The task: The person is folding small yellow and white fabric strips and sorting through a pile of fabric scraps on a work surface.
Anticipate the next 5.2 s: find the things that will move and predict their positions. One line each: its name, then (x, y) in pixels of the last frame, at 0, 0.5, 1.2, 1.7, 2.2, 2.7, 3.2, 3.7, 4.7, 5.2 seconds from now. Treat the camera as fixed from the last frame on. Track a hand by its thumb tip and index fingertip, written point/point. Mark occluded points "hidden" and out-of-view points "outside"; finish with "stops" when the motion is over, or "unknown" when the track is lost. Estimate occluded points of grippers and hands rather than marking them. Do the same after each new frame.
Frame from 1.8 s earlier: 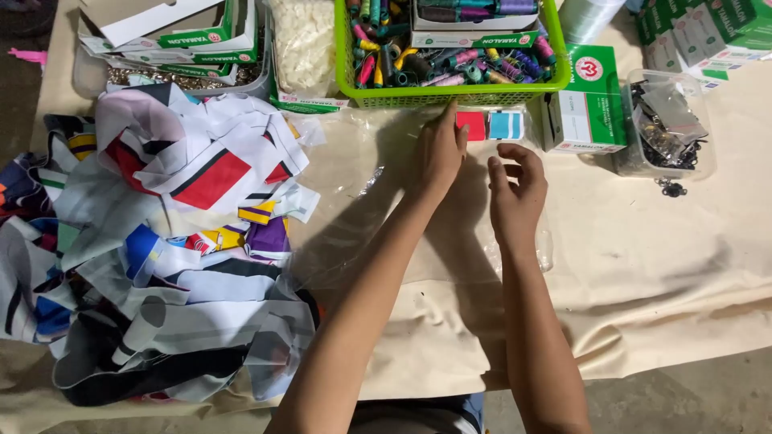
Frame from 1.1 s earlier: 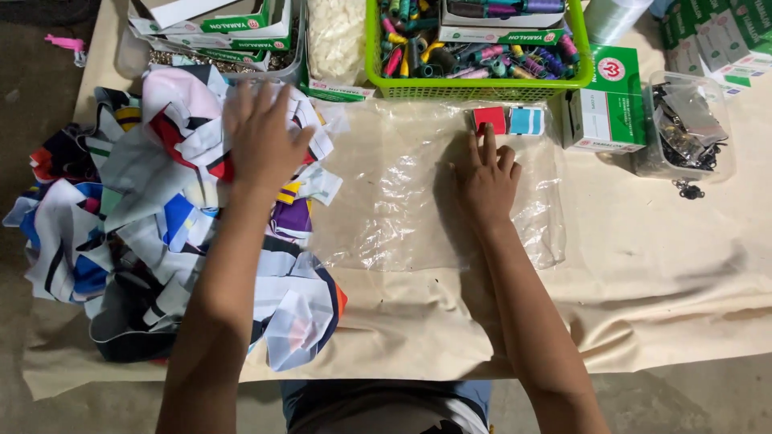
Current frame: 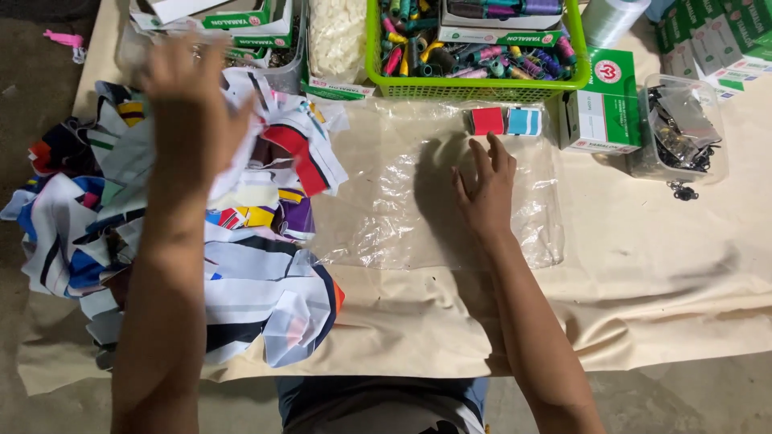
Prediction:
yellow fabric strip with purple stripe and white back: (291, 199) (291, 199) (303, 106) (449, 189) (456, 185) (448, 184) (446, 189) (440, 189) stops
purple and white fabric strip: (297, 219) (297, 219) (297, 219) (304, 235) (286, 112) (174, 133) (175, 102) hidden hidden hidden
bunch of multicolored fabric scraps: (247, 139) (236, 121) (251, 136) (251, 136) (251, 136) (251, 136) (251, 136) (248, 136) (230, 114) (220, 103)
left hand: (254, 88)/(224, 38) (232, 90)/(195, 54) (291, 53)/(290, 64) (318, 221)/(319, 201) (244, 95)/(253, 106) (131, 22)/(115, 52) (279, 172)/(252, 118) (230, 110)/(228, 104) unknown
right hand: (456, 169)/(471, 140) (451, 177)/(463, 146) (444, 175)/(453, 148) (460, 166)/(451, 165) (462, 162)/(453, 163) (439, 176)/(447, 156) (450, 164)/(445, 160) (462, 162)/(432, 162) stops

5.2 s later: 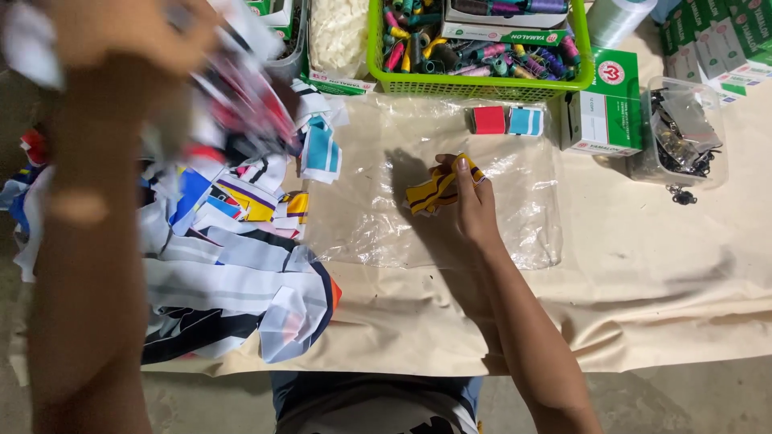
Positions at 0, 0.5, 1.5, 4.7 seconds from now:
bunch of multicolored fabric scraps: (223, 96) (202, 119) (183, 87) (171, 121)
left hand: (191, 0)/(168, 2) (249, 99)/(242, 69) (181, 54)/outside (171, 66)/(129, 65)
right hand: (463, 160)/(436, 161) (454, 161)/(430, 164) (451, 165)/(428, 167) (445, 167)/(425, 173)

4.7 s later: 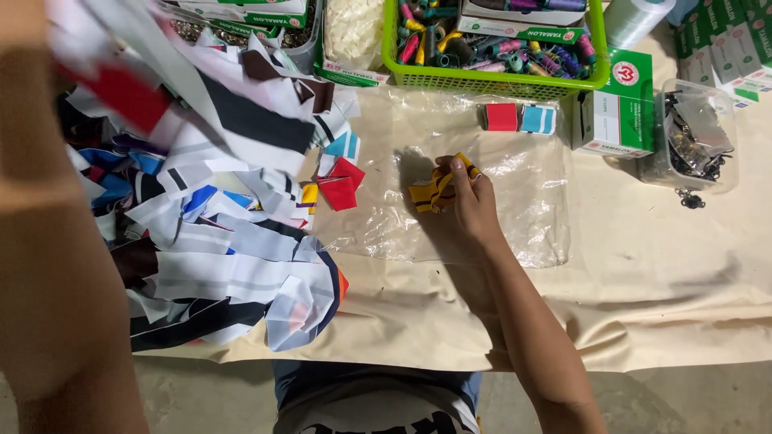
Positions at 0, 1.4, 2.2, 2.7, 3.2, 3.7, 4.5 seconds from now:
yellow fabric strip with purple stripe and white back: (440, 187) (436, 185) (417, 155) (434, 162) (405, 162) (415, 175) (398, 167)
bunch of multicolored fabric scraps: (187, 102) (210, 123) stops
left hand: (188, 47)/(144, 45) (410, 208)/(413, 134) (349, 117)/(350, 115) (418, 180)/(417, 153) (278, 101)/(271, 94) (218, 100)/(214, 82) (351, 160)/(360, 173)
right hand: (456, 161)/(435, 166) (441, 172)/(435, 159) (501, 147)/(492, 156) (413, 192)/(415, 171) (532, 157)/(530, 140) (641, 173)/(629, 154) (489, 153)/(481, 156)

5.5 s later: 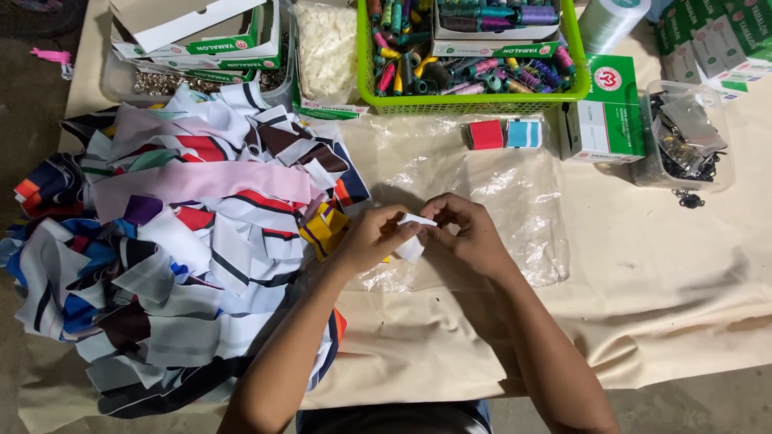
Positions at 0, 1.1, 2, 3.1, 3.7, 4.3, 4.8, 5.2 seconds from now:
yellow fabric strip with purple stripe and white back: (404, 233) (409, 224) (407, 225) (407, 228) (414, 220) (416, 225) (412, 224) (411, 220)
left hand: (423, 226)/(412, 235) (417, 212)/(415, 212) (409, 212)/(410, 210) (407, 213)/(406, 205) (419, 215)/(408, 189) (404, 219)/(408, 208) (405, 214)/(409, 201) (408, 219)/(405, 211)
right hand: (422, 228)/(421, 214) (421, 218)/(420, 218) (416, 220)/(416, 221) (418, 223)/(414, 211) (426, 214)/(423, 210) (434, 213)/(421, 215) (445, 220)/(418, 220) (438, 209)/(427, 199)

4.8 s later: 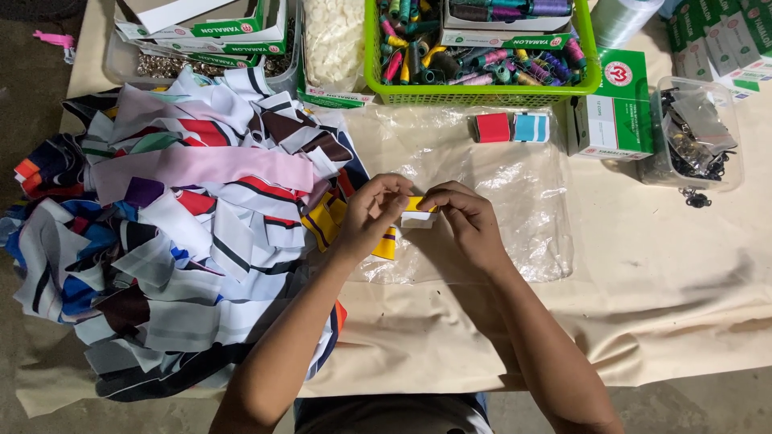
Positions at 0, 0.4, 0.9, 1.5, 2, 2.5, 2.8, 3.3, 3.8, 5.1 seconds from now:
yellow fabric strip with purple stripe and white back: (415, 211) (414, 208) (410, 205) (411, 200) (416, 199) (420, 200) (425, 206) (421, 204) (403, 203) (402, 196)
left hand: (408, 200)/(412, 188) (411, 206)/(408, 198) (408, 199)/(407, 195) (416, 203)/(412, 197) (423, 204)/(419, 196) (414, 199)/(416, 197) (409, 201)/(421, 199) (423, 209)/(420, 189) (395, 189)/(393, 185) (392, 187)/(388, 179)
right hand: (449, 208)/(422, 207) (442, 197)/(431, 186) (419, 203)/(414, 207) (421, 197)/(414, 211) (427, 197)/(422, 196) (429, 199)/(421, 191) (444, 197)/(430, 192) (428, 205)/(431, 193) (389, 232)/(387, 222) (426, 208)/(425, 175)

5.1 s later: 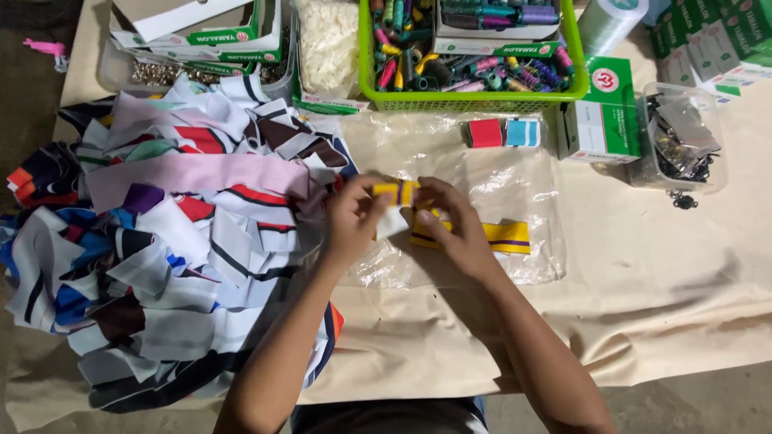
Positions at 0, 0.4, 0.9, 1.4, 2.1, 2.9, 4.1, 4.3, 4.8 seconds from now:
yellow fabric strip with purple stripe and white back: (398, 203) (415, 211) (414, 208) (414, 216) (411, 209) (415, 205) (412, 206) (409, 220) (421, 217)
left hand: (388, 194)/(384, 186) (412, 206)/(409, 197) (413, 207)/(413, 200) (398, 211)/(409, 203) (405, 205)/(407, 207) (419, 205)/(416, 204) (405, 204)/(407, 196) (391, 200)/(400, 199) (417, 214)/(420, 208)
right hand: (422, 214)/(420, 182) (416, 211)/(416, 209) (420, 208)/(416, 198) (438, 219)/(426, 207) (416, 219)/(415, 196) (420, 204)/(422, 207) (422, 201)/(417, 195) (426, 213)/(416, 206) (424, 219)/(421, 190)

